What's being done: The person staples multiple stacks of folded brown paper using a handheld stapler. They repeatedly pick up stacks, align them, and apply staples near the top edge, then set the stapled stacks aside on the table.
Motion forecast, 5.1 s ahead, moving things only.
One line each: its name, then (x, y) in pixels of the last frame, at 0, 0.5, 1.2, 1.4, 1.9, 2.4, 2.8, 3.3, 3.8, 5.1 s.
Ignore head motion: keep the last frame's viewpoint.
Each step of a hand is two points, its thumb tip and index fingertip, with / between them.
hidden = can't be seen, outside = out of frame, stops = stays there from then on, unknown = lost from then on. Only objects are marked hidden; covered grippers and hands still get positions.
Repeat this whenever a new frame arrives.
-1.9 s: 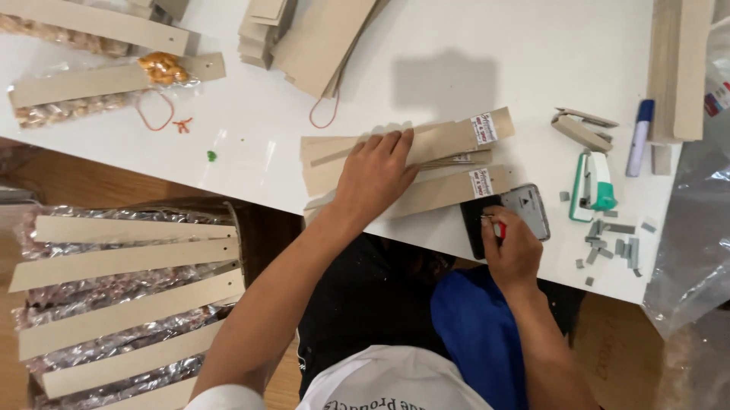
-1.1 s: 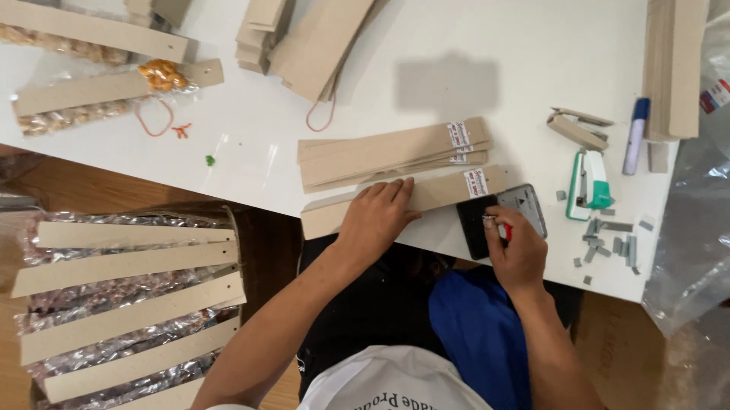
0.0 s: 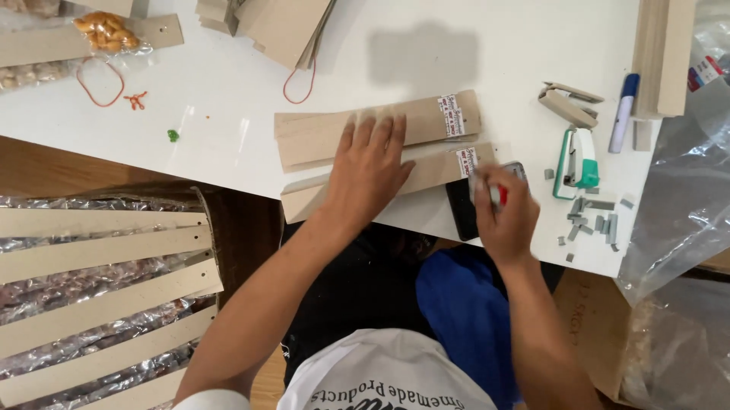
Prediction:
red-handled date stamp: (494, 191) (491, 205) (491, 189) (476, 157) (494, 197) (496, 201) (472, 160) (490, 195) (485, 207) (486, 204)
left hand: (410, 164)/(403, 118) (408, 184)/(401, 157) (411, 159)/(406, 99) (404, 198)/(394, 157) (406, 162)/(397, 110) (404, 192)/(396, 156) (395, 195)/(389, 154) (403, 153)/(392, 102) (404, 188)/(392, 155) (397, 188)/(387, 152)
right hand: (480, 182)/(490, 182) (480, 193)/(491, 196) (477, 177)/(487, 180) (465, 148)/(475, 150) (481, 186)/(493, 190) (486, 190)/(496, 191) (458, 151)/(468, 150) (476, 185)/(485, 187) (474, 196)/(487, 199) (476, 194)/(485, 198)

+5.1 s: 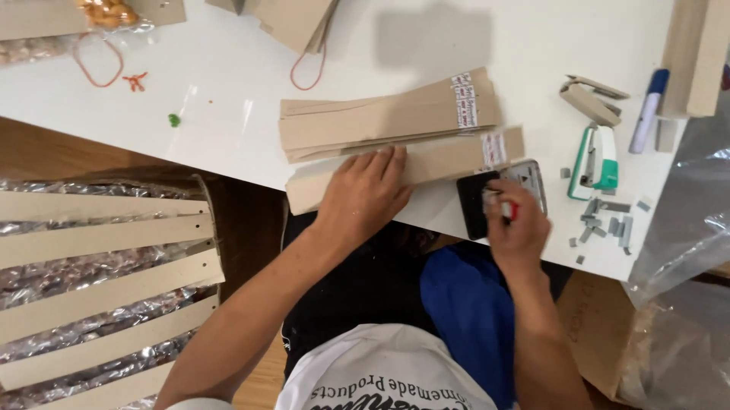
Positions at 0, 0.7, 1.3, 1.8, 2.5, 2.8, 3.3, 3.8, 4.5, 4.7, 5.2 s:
red-handled date stamp: (502, 206) (501, 207) (510, 204) (491, 153) (488, 154) (498, 204) (510, 177) (487, 153) (482, 155) (511, 196) (492, 156)
right hand: (492, 195)/(501, 200) (488, 196)/(501, 200) (500, 192)/(511, 196) (478, 142)/(489, 144) (477, 145)/(488, 147) (488, 195)/(497, 198) (499, 166)/(513, 164) (477, 142)/(486, 144) (468, 145)/(480, 148) (500, 184)/(511, 189) (480, 144)/(491, 148)

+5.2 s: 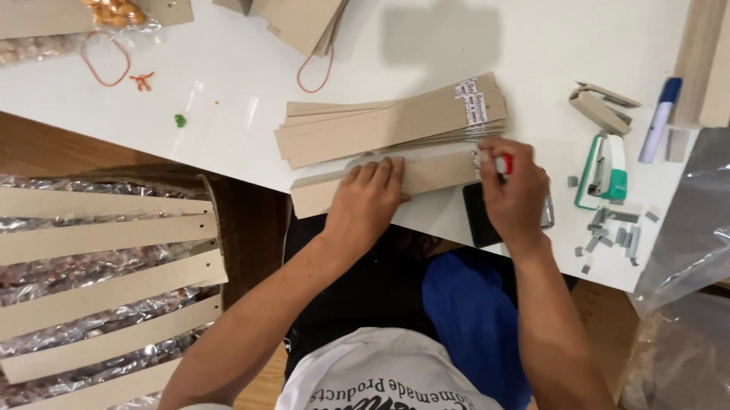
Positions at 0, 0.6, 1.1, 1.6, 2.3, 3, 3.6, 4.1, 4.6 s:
red-handled date stamp: (495, 164) (484, 162) (499, 185) (499, 211) (503, 212) (499, 210) (514, 202) (483, 161) (569, 219)
left hand: (403, 198)/(398, 161) (399, 199)/(396, 160) (414, 164)/(408, 114) (414, 183)/(407, 143) (406, 190)/(398, 155) (406, 192)/(401, 154) (400, 198)/(399, 161) (403, 196)/(397, 154) (412, 155)/(410, 111)
right hand: (483, 152)/(494, 156) (474, 152)/(485, 154) (486, 173)/(499, 177) (490, 201)/(500, 206) (493, 203)/(503, 207) (488, 199)/(499, 203) (501, 190)/(514, 194) (472, 152)/(482, 153) (588, 207)/(594, 206)

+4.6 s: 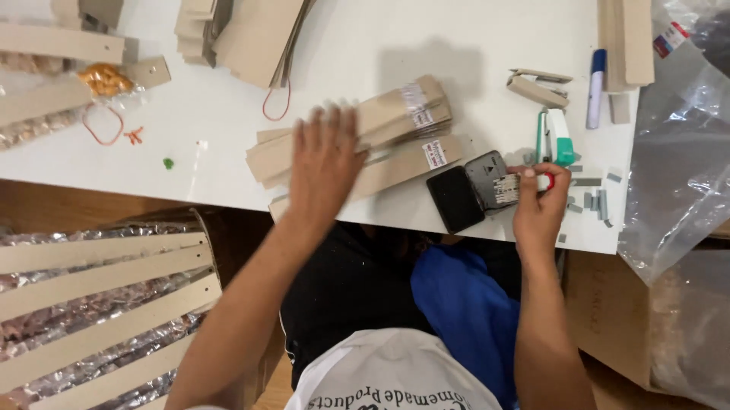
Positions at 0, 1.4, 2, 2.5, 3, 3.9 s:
red-handled date stamp: (521, 186) (471, 196) stops
neat stack of brown paper strips: (367, 179) (366, 206) (184, 270) (71, 272) (68, 181) (252, 206)
red rubber band: (103, 124) (103, 124) (103, 124) (94, 118) (149, 147) (322, 238)
left hand: (366, 151)/(352, 111) (366, 236)/(357, 201) (184, 285)/(183, 265) (77, 289)/(97, 261) (84, 190)/(72, 159) (250, 224)/(252, 196)
right hand: (532, 170)/(538, 168) (452, 209)/(483, 197) (219, 179)/(225, 173) (92, 132)/(100, 132) (97, 171)/(107, 163) (446, 232)/(392, 252)

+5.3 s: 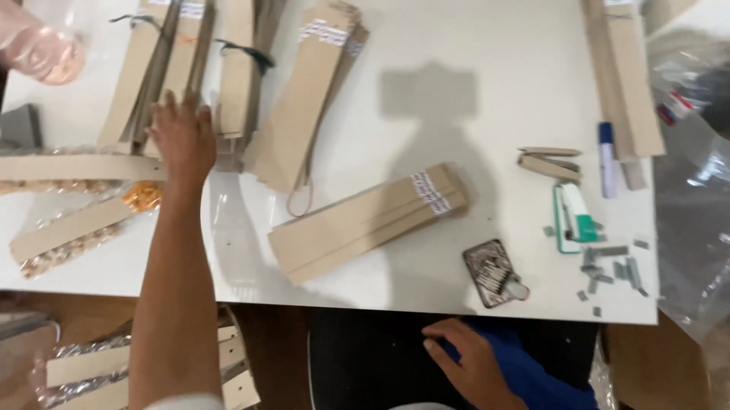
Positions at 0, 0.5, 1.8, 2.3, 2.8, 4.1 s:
red-handled date stamp: (501, 280) (520, 274) (419, 310) (152, 266) (159, 254) (159, 254)
ink pad tin: (490, 273) (515, 272) (415, 296) (149, 268) (160, 251) (160, 251)
green and white stapler: (574, 216) (574, 216) (574, 216) (574, 216) (572, 206) (478, 337)
fanned stack of brown paper strips: (367, 222) (376, 223) (379, 246) stops
neat stack of brown paper strips: (180, 74) (194, 116) stops
left hand: (202, 110)/(193, 94) (396, 258)/(385, 204) (440, 333)/(392, 274) (200, 306)/(149, 249) (148, 253)/(105, 257) (474, 307)/(498, 315)
right hand: (428, 342)/(423, 334) (514, 296)/(521, 264) (421, 340)/(437, 301) (462, 330)/(468, 298) (592, 224)/(594, 204) (481, 362)/(476, 353)

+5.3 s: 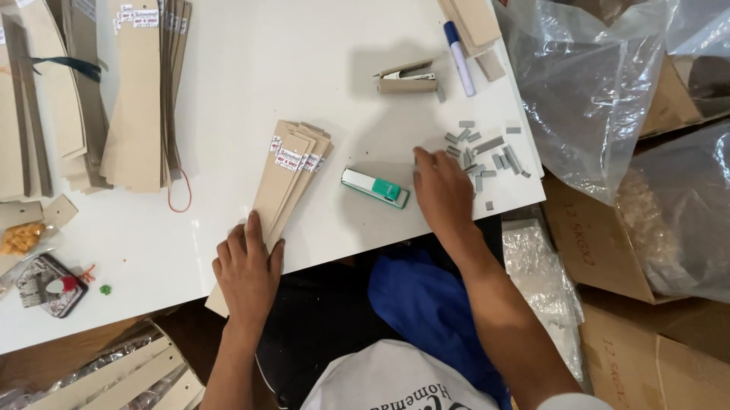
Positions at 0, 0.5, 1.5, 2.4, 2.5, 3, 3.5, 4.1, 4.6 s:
green and white stapler: (375, 187) (375, 187) (406, 163) (285, 217) (286, 206) (336, 159) (310, 188) stops
fanned stack of brown paper strips: (276, 211) (276, 248) (294, 256) (319, 289) (320, 286) (311, 271) (311, 276) (315, 273) (309, 278)
left hand: (282, 243)/(252, 214) (299, 283)/(250, 262) (294, 306)/(265, 282) (336, 300)/(306, 277) (326, 286)/(316, 273) (316, 288)/(318, 275) (316, 285)/(306, 270) (317, 287)/(310, 272) (314, 287)/(303, 271)
right hand: (420, 171)/(418, 150) (460, 196)/(460, 192) (402, 167)/(417, 149) (280, 207)/(290, 186) (273, 200)/(283, 179) (324, 145)/(331, 140) (287, 160)/(301, 161) (294, 156)/(302, 152) (296, 157)/(300, 178)

